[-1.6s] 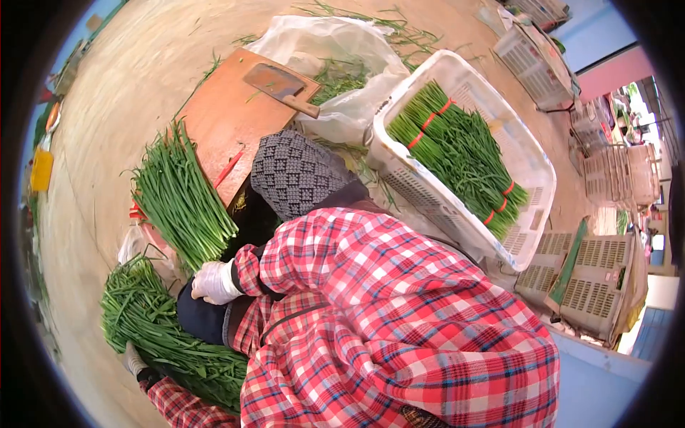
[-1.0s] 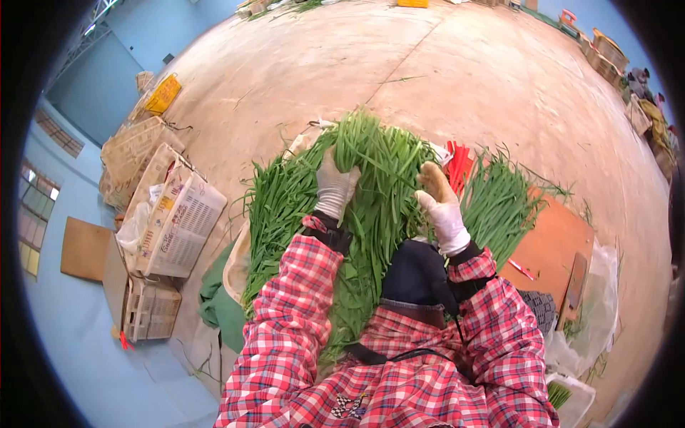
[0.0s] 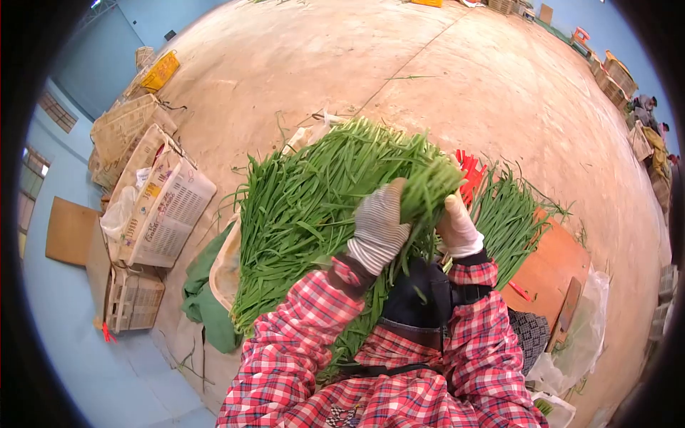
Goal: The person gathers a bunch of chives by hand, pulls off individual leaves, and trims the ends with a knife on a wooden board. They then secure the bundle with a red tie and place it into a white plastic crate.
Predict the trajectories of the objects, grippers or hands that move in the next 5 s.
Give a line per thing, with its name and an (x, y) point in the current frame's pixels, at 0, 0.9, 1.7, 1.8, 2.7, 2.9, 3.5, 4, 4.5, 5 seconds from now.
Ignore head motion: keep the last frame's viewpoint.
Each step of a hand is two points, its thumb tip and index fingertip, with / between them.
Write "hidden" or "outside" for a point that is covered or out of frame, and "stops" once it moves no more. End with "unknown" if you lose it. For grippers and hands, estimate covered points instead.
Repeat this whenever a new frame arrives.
bunch of green chives: (405, 219) (402, 227) (427, 251) (419, 247) (415, 235) (411, 232) (415, 235) (416, 254) (476, 411) (537, 364)
left hand: (408, 217)/(400, 178) (396, 165)/(387, 139) (429, 214)/(434, 190) (411, 201)/(427, 184) (406, 175)/(402, 164) (408, 166)/(398, 154) (417, 181)/(420, 167) (414, 185)/(419, 133) (409, 196)/(402, 144) (508, 427)/(524, 402)
right hand: (451, 198)/(440, 161) (435, 174)/(443, 158) (440, 197)/(458, 164) (452, 197)/(464, 170) (442, 180)/(453, 163) (441, 176)/(449, 157) (424, 180)/(436, 145) (422, 215)/(436, 184) (561, 394)/(578, 323) (634, 354)/(639, 333)

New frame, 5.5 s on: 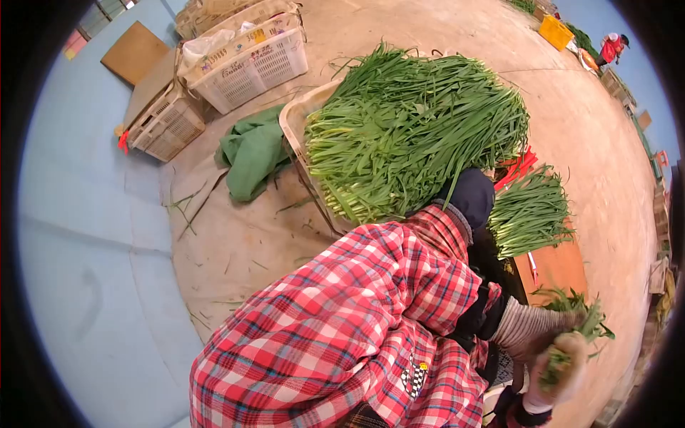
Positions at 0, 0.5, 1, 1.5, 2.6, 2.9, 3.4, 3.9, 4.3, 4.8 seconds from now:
bunch of green chives: (567, 332) (568, 285) (599, 307) (617, 345) (562, 324) (554, 328) (552, 357) (553, 359) (571, 329) (572, 302)
cleaver with wooden handle: (555, 335) (555, 335) (555, 335) (555, 335) (555, 335) (555, 335) (555, 335) (555, 335) (555, 335) (537, 366)
left hand: (581, 318)/(562, 370) (558, 291)/(563, 294) (583, 335)/(602, 316) (606, 349)/(618, 335) (548, 340)/(553, 339) (536, 335)/(556, 325) (535, 338)/(559, 342) (554, 348)/(578, 334) (566, 329)/(578, 322) (569, 319)/(577, 324)
right hand: (553, 353)/(571, 336) (458, 320)/(457, 301) (582, 330)/(605, 316) (615, 331)/(622, 331) (509, 355)/(525, 339) (566, 390)/(576, 366) (565, 377)/(575, 375) (571, 366)/(579, 362) (564, 353)/(567, 357) (541, 368)/(547, 373)

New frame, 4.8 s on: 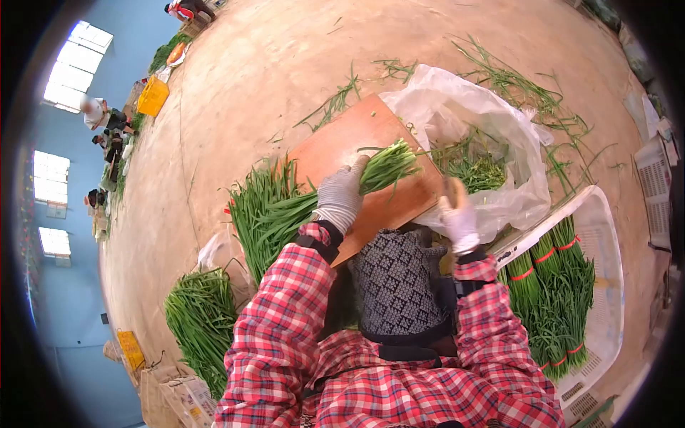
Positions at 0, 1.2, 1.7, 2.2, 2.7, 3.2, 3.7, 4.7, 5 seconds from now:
bunch of green chives: (326, 198) (331, 207) (335, 206) (319, 186) (280, 88) (346, 176) (259, 314) (266, 345) (283, 351)
cleaver with wooden handle: (447, 188) (416, 172) (404, 173) (468, 143) (453, 157) (463, 150) (380, 158) (334, 243) (334, 243)
left hand: (357, 183)/(364, 160) (357, 193)/(367, 176) (359, 196)/(368, 178) (341, 184)/(340, 158) (280, 65)/(260, 67) (334, 144)/(342, 145) (262, 320)/(269, 291) (274, 348)/(268, 331) (310, 344)/(275, 320)
right hand: (443, 199)/(456, 176) (432, 222)/(437, 201) (416, 210)/(423, 204) (461, 184)/(472, 169) (445, 216)/(454, 196) (459, 204)/(468, 181) (408, 188)/(393, 166) (373, 273)/(371, 254) (268, 384)/(259, 300)

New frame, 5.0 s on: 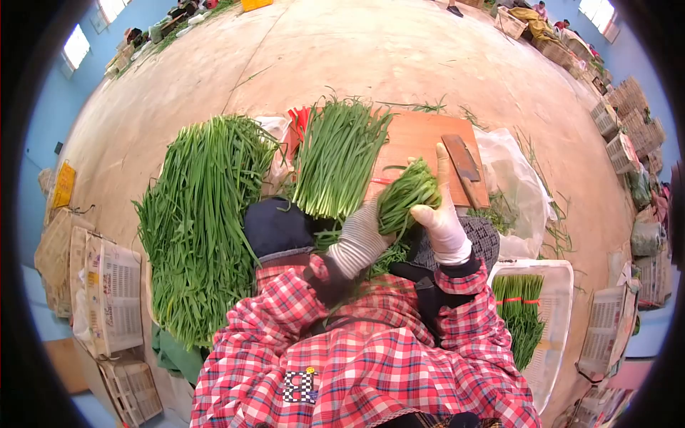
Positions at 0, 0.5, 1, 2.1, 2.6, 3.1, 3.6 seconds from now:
bunch of green chives: (396, 209) (466, 205) (399, 215) (474, 175) (380, 185) (294, 195) (244, 221)
left hand: (397, 227)/(391, 185) (353, 290)/(393, 272) (390, 230)/(432, 241) (388, 248)/(394, 174) (362, 164)/(385, 148) (283, 167)/(314, 132) (197, 179)/(216, 146)
right hand: (415, 210)/(442, 148) (539, 163)/(570, 123) (351, 324)/(323, 323) (471, 154)/(462, 148) (368, 124)/(350, 124) (375, 277)/(359, 208) (406, 272)/(394, 242)

